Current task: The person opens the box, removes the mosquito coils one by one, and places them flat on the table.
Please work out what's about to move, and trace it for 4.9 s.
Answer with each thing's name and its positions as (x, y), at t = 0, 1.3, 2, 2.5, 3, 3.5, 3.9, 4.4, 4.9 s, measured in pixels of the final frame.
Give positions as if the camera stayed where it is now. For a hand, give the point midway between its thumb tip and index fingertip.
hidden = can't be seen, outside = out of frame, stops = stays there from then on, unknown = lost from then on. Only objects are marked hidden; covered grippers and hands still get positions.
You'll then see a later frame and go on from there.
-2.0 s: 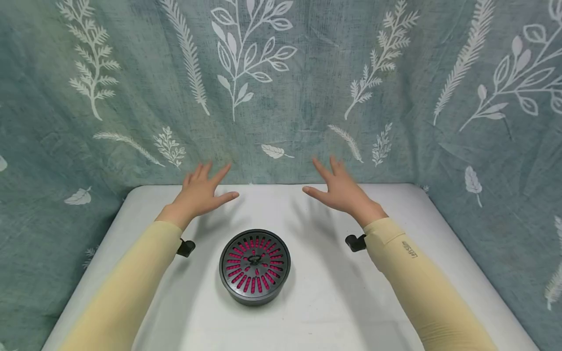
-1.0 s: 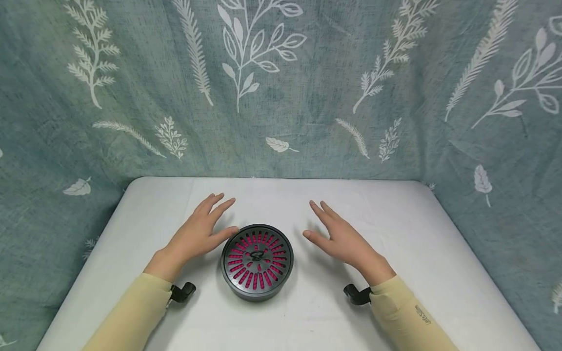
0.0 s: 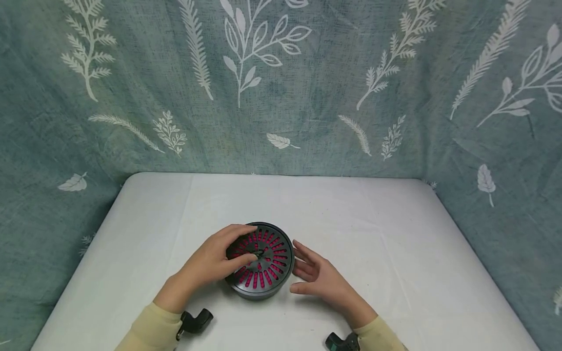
black slotted round lid: (259, 257) (258, 248) (197, 218) (178, 219) (174, 221) stops
left hand: (264, 242) (262, 240) (203, 210) (186, 210) (184, 212) (188, 212) (195, 218) (226, 246) (238, 259)

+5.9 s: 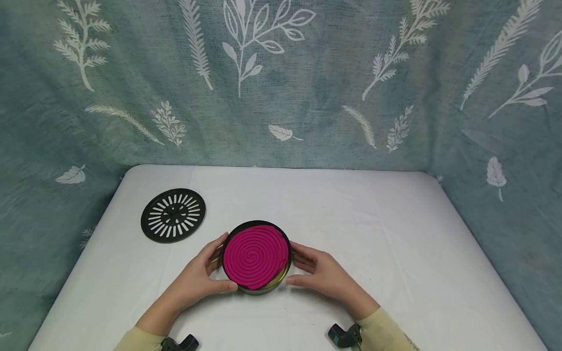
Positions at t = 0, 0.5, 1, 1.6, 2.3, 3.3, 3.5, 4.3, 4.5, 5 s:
magenta spiral mosquito coil: (255, 255) (255, 255) (255, 255) (253, 258) (252, 257) (253, 258) (253, 258) (254, 256) (256, 250) (266, 229)
right hand: (294, 256) (296, 232) (282, 228) (268, 232) (265, 231) (273, 232) (276, 235) (279, 235) (282, 231) (295, 215)

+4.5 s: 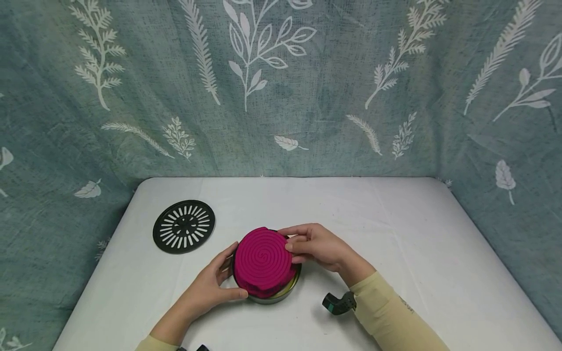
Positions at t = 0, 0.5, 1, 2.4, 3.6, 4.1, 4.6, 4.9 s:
magenta spiral mosquito coil: (264, 257) (274, 237) (286, 222) (313, 203) stops
right hand: (290, 238) (302, 223) (313, 214) (336, 199) (336, 195) (336, 195) (339, 196) (341, 197)

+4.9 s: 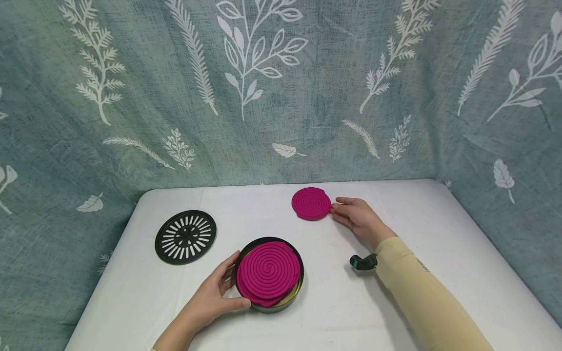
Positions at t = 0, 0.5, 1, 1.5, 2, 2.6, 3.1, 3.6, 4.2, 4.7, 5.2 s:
right hand: (341, 201) (341, 202) (341, 201) (341, 201) (329, 210) (321, 218) (314, 224) (302, 229) (289, 232) (282, 235) (280, 238)

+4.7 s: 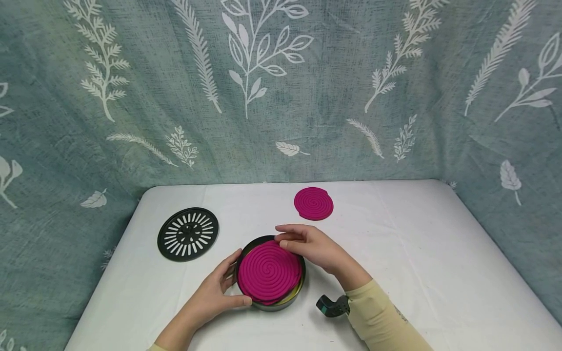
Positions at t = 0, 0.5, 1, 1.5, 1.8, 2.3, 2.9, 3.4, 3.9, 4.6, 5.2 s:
magenta spiral mosquito coil: (269, 270) (267, 273) (266, 273) (267, 273) (267, 273) (267, 273) (267, 273) (268, 272) (268, 272) (271, 264) (277, 254)
right hand: (285, 234) (282, 237) (283, 236) (284, 234) (284, 233) (285, 236) (287, 245) (288, 251) (289, 249) (294, 242) (302, 236)

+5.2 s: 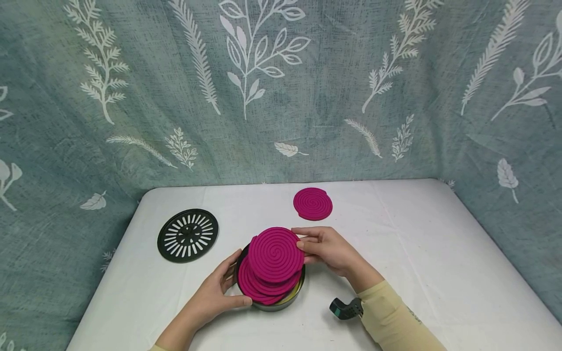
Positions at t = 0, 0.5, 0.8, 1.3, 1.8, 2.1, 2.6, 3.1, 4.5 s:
magenta spiral mosquito coil: (277, 254) (286, 247) (294, 242) (307, 236) (317, 229) (323, 224) (333, 218) (343, 208) (355, 201)
right hand: (301, 235) (312, 231) (318, 228) (331, 223) (341, 218) (347, 215) (356, 209) (367, 201) (378, 195)

